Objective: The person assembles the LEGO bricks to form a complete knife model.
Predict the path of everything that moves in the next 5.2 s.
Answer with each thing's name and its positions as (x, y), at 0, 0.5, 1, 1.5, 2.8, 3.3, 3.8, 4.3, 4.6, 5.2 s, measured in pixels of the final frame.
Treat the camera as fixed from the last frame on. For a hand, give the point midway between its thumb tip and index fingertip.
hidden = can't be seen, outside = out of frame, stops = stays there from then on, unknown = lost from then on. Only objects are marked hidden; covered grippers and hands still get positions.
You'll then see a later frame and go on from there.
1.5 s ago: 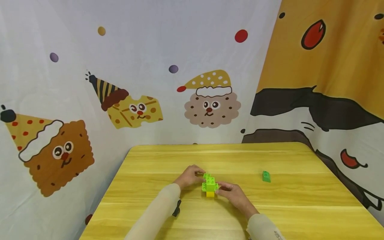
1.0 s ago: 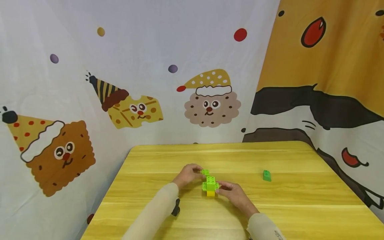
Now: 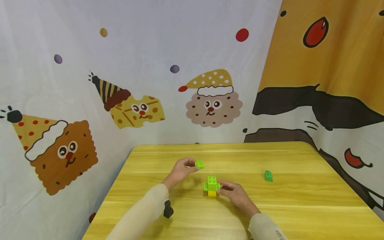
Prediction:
lime green square brick: (199, 164) (203, 164) (205, 166) (207, 168) (211, 177) stops
left hand: (199, 166) (203, 165) (205, 167) (207, 169) (212, 178) stops

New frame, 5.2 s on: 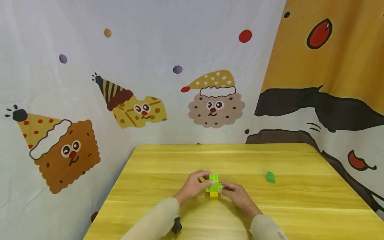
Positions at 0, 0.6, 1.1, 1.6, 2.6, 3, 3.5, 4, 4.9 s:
left hand: (215, 180) (215, 180) (209, 180) (207, 185) (208, 188) stops
right hand: (220, 187) (220, 188) (220, 188) (220, 188) (220, 188) (220, 188) (225, 184) (254, 167) (270, 176)

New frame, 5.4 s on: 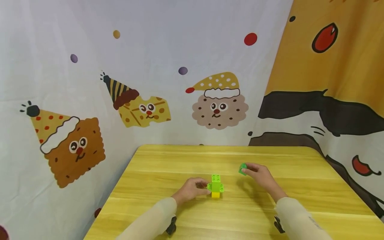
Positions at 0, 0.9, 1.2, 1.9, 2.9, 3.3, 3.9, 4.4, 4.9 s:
dark green sloped brick: (243, 169) (218, 171) (216, 174) (216, 174) (216, 174) (216, 174) (216, 175) (216, 174) (216, 171)
right hand: (245, 168) (217, 172) (215, 174) (215, 176) (216, 175) (216, 176) (216, 176) (217, 175) (219, 173)

